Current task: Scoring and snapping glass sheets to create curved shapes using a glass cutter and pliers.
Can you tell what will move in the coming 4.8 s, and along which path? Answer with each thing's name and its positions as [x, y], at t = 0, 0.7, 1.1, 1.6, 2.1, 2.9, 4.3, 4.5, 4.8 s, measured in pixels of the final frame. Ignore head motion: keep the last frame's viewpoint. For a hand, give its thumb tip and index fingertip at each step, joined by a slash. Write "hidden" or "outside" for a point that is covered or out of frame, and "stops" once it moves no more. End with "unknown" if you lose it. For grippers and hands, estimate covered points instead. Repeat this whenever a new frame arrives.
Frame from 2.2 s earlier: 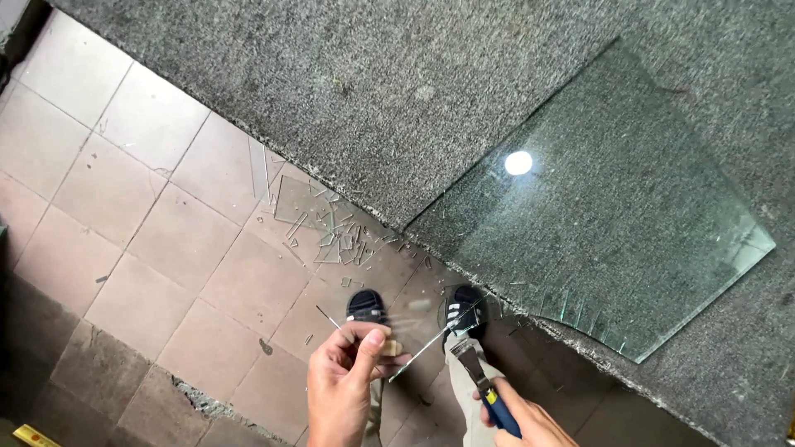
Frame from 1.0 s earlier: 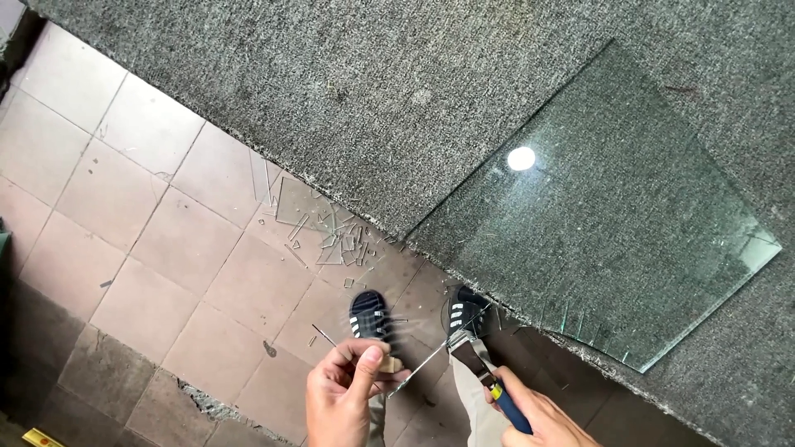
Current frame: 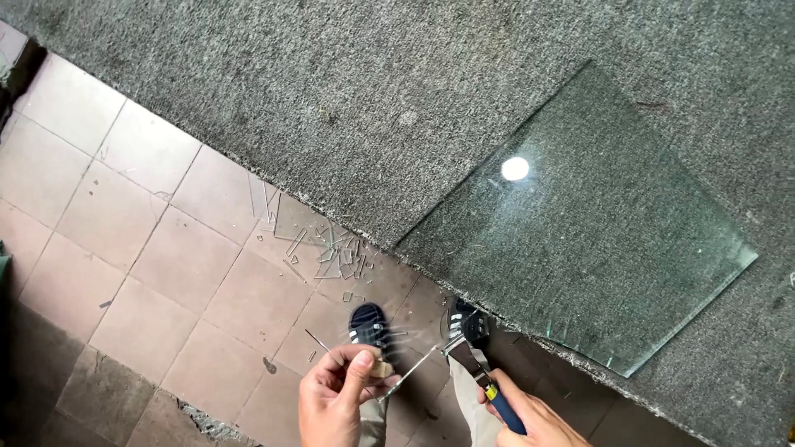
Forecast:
clear glass sheet: [556, 241] [569, 238] [571, 237] [570, 234] [572, 233] [584, 250] [580, 262] [579, 261] [569, 263]
blue-handled glass pliers: [488, 389] [479, 380] [474, 381] [467, 385] [467, 386] [459, 408] [440, 434] [434, 433] [433, 441]
left hand: [364, 353]/[373, 356] [513, 219]/[529, 143] [512, 218]/[529, 142] [511, 218]/[527, 142] [510, 219]/[527, 141] [502, 251]/[509, 165] [519, 265]/[526, 177] [519, 265]/[529, 176] [517, 272]/[525, 188]
right hand: [502, 426]/[482, 399] [487, 420]/[469, 372] [487, 418]/[471, 370] [480, 424]/[462, 374] [478, 420]/[465, 388] [450, 427]/[463, 434] [438, 436]/[440, 446] [436, 434]/[433, 443] [424, 445]/outside

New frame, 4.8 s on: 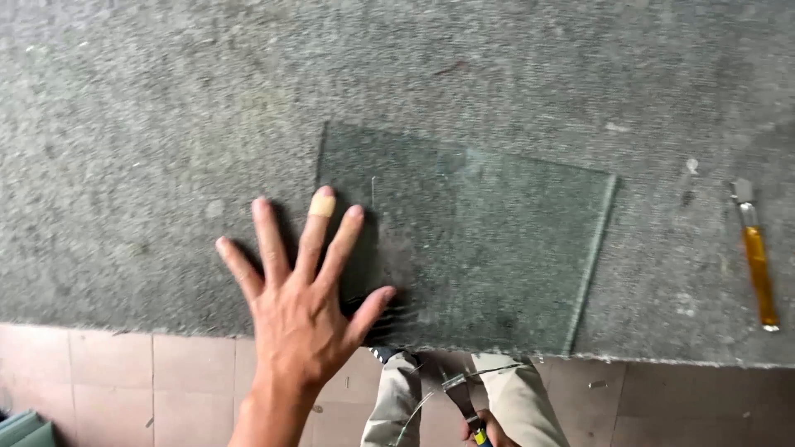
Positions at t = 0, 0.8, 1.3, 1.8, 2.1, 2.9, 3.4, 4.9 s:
clear glass sheet: [441, 263] [440, 276] [441, 277] [440, 276] [439, 275] [437, 276] stops
blue-handled glass pliers: [472, 417] [484, 431] [472, 436] [453, 432] [456, 429] [488, 430] stops
left hand: [398, 295]/[360, 211] [451, 239]/[414, 175] [452, 237]/[411, 178] [451, 235]/[410, 180] stops
right hand: [466, 425]/[480, 429] [469, 435]/[471, 444] [457, 421]/[448, 431] [446, 421]/[444, 444] [442, 424]/[439, 442] [478, 421]/[473, 436] [478, 423]/[480, 445] [474, 420]/[474, 441]

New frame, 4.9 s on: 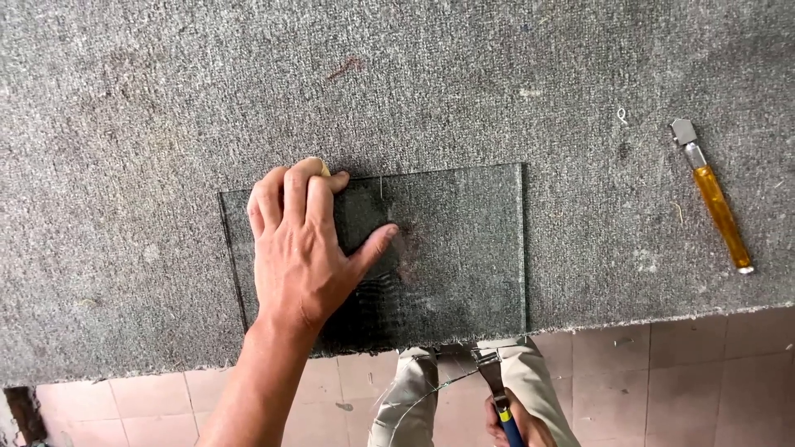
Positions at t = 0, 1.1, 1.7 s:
right hand: [491, 398]/[492, 418] [489, 398]/[476, 412] [490, 397]/[491, 418]

